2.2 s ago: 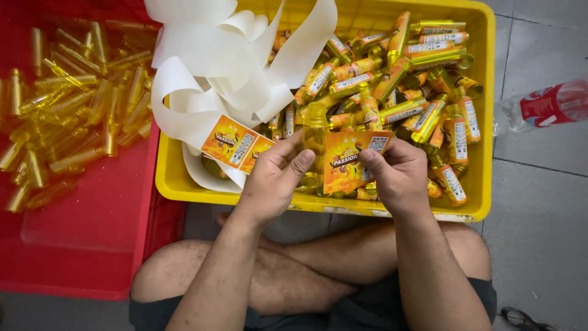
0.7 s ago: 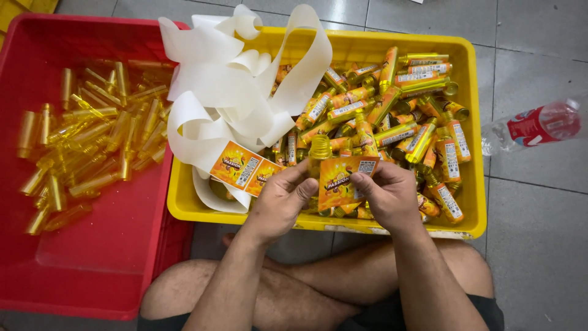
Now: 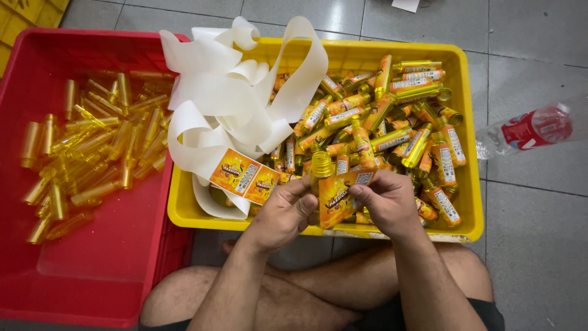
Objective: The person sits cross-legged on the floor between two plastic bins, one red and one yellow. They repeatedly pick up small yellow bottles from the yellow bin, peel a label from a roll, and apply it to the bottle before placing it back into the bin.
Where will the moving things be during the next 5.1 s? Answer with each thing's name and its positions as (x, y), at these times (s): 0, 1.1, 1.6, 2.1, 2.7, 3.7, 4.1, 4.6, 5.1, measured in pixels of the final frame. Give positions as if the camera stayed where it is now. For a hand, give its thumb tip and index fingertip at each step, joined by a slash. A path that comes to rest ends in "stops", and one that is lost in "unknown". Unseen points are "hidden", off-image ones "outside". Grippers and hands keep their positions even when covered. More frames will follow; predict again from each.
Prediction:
small yellow bottle: (322, 184) (317, 180) (316, 180) (310, 169) (317, 176) (339, 207) (337, 208) (332, 210) (333, 201)
orange Passion label: (345, 196) (346, 193) (348, 188) (343, 182) (350, 190) (347, 211) (344, 212) (340, 212) (340, 206)
left hand: (315, 197)/(334, 175) (313, 195)/(322, 164) (319, 192)/(329, 169) (312, 180)/(312, 159) (320, 190)/(330, 167) (324, 218)/(343, 201) (323, 220)/(343, 198) (332, 213)/(339, 211) (321, 202)/(336, 183)
right hand: (354, 189)/(354, 189) (357, 188)/(359, 190) (358, 188)/(360, 191) (341, 185)/(349, 191) (358, 187)/(364, 192) (363, 192)/(358, 202) (359, 190)/(357, 202) (351, 184)/(355, 204) (350, 180)/(358, 202)

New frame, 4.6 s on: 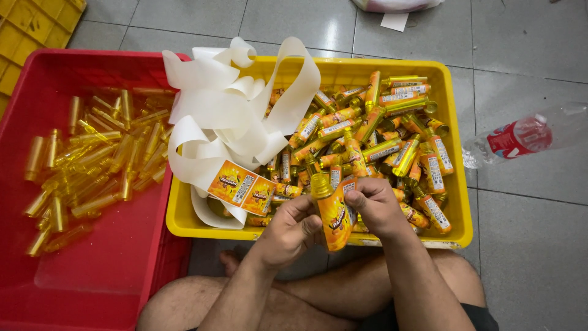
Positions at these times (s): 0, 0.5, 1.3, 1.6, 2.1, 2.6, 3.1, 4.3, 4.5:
small yellow bottle: (330, 211) (331, 205) (327, 199) (326, 191) (323, 189) (286, 191) (346, 151) (364, 134) (364, 134)
orange Passion label: (337, 216) (338, 210) (331, 207) (328, 198) (326, 196) (292, 200) (344, 153) (363, 138) (363, 138)
small yellow bottle: hidden hidden hidden hidden hidden hidden hidden (313, 186) (331, 183)
left hand: (330, 215)/(336, 214) (319, 207)/(334, 189) (312, 201)/(329, 183) (311, 193)/(314, 170) (333, 214)/(329, 186) (287, 180)/(286, 181) (297, 197)/(279, 178) (305, 203)/(301, 190) (276, 188)/(258, 178)
right hand: (349, 190)/(353, 210) (347, 186)/(355, 207) (337, 188)/(339, 200) (339, 183)/(338, 197) (327, 192)/(329, 175) (302, 216)/(303, 183) (353, 167)/(357, 156) (329, 192)/(329, 161) (341, 174)/(343, 157)

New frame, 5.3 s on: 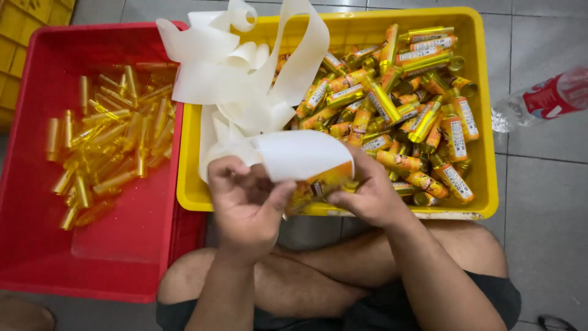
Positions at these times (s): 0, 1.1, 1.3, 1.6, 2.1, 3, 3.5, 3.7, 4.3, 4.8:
small yellow bottle: (323, 187) hidden hidden hidden (330, 156) (273, 152) (305, 160) (301, 163) (307, 166) (306, 165)
orange Passion label: (329, 179) (309, 178) (327, 181) (404, 107) (358, 134) (324, 153) (353, 171) (343, 176) (338, 177) (336, 177)
label roll with long white backing strip: (254, 115) (246, 110) (239, 105) (229, 94) (220, 96) stops
left hand: (290, 187)/(243, 172) (297, 195)/(315, 193) (290, 198)/(310, 193) (194, 147)/(151, 122) (321, 185)/(317, 155) (311, 168)/(289, 150) (303, 168)/(306, 137) (295, 169)/(308, 135) (298, 167)/(319, 146) (295, 166)/(320, 148)
right hand: (328, 203)/(329, 150) (320, 191)/(315, 190) (338, 167)/(329, 175) (442, 122)/(438, 117) (390, 133)/(376, 132) (359, 169)/(360, 127) (359, 169)/(359, 161) (346, 176)/(348, 168) (340, 177)/(340, 166) (335, 175)/(335, 164)

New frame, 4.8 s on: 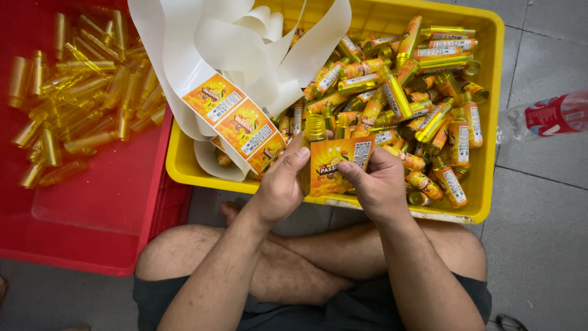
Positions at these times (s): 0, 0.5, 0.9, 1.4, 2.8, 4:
small yellow bottle: (313, 150) (317, 152) (318, 155) (324, 149) (344, 160) (307, 141)
orange Passion label: (340, 165) (339, 164) (337, 167) (343, 160) (348, 168) (314, 148)
left hand: (302, 149)/(330, 133) (306, 154)/(334, 139) (305, 154)/(335, 141) (346, 187)/(344, 148) (345, 189)/(347, 153) (310, 135)/(304, 126)
right hand: (340, 164)/(340, 152) (339, 164)/(342, 154) (356, 155)/(346, 164) (366, 148)/(354, 162) (365, 149)/(357, 172) (321, 161)/(327, 132)

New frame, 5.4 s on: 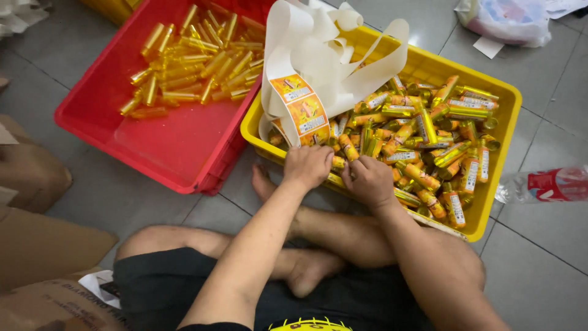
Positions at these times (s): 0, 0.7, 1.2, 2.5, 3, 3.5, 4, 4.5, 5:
orange Passion label: hidden hidden hidden (300, 120) (301, 130) (315, 140) (350, 102) (216, 135) (185, 96)
label roll with long white backing strip: (312, 78) (312, 78) (312, 78) (301, 80) (303, 80) (304, 84) (301, 79) (297, 83) (297, 83)
yellow plastic bin: (384, 127) (370, 125) (370, 124) (374, 129) stops
left hand: (331, 154)/(329, 153) (325, 166)/(316, 165) (293, 172)/(299, 163) (297, 150)/(300, 147) (305, 146)/(297, 149) (305, 156)/(303, 154) (293, 126)/(285, 111) (206, 149)/(186, 120) (214, 177)/(212, 172)
right hand: (348, 165)/(355, 171) (348, 165)/(354, 171) (348, 169)/(353, 174) (302, 132)/(305, 128) (304, 128)/(305, 121) (323, 134)/(322, 136) (349, 124)/(355, 120) (217, 133)/(225, 148) (185, 94)/(189, 108)

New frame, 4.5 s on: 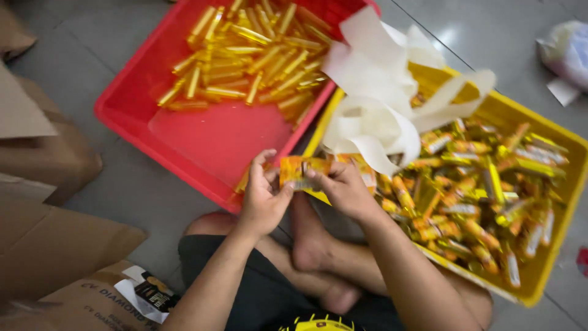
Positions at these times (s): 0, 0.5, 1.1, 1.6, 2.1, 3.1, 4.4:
small yellow bottle: hidden (259, 181) (272, 169) (311, 209) (326, 234) (357, 245) (361, 250)
orange Passion label: (304, 172) (273, 121) (317, 169) (366, 223) (363, 259) (382, 257) (383, 259)
left hand: (293, 186)/(273, 150) (260, 179)/(256, 172) (275, 176)/(263, 147) (310, 217)/(309, 178) (347, 258)/(345, 217) (355, 263)/(361, 211) (354, 268)/(368, 220)
right hand: (307, 171)/(312, 187) (273, 119)/(274, 134) (325, 166)/(320, 176) (365, 229)/(364, 236) (379, 267)/(378, 202) (381, 251)/(387, 245) (380, 259)/(382, 248)

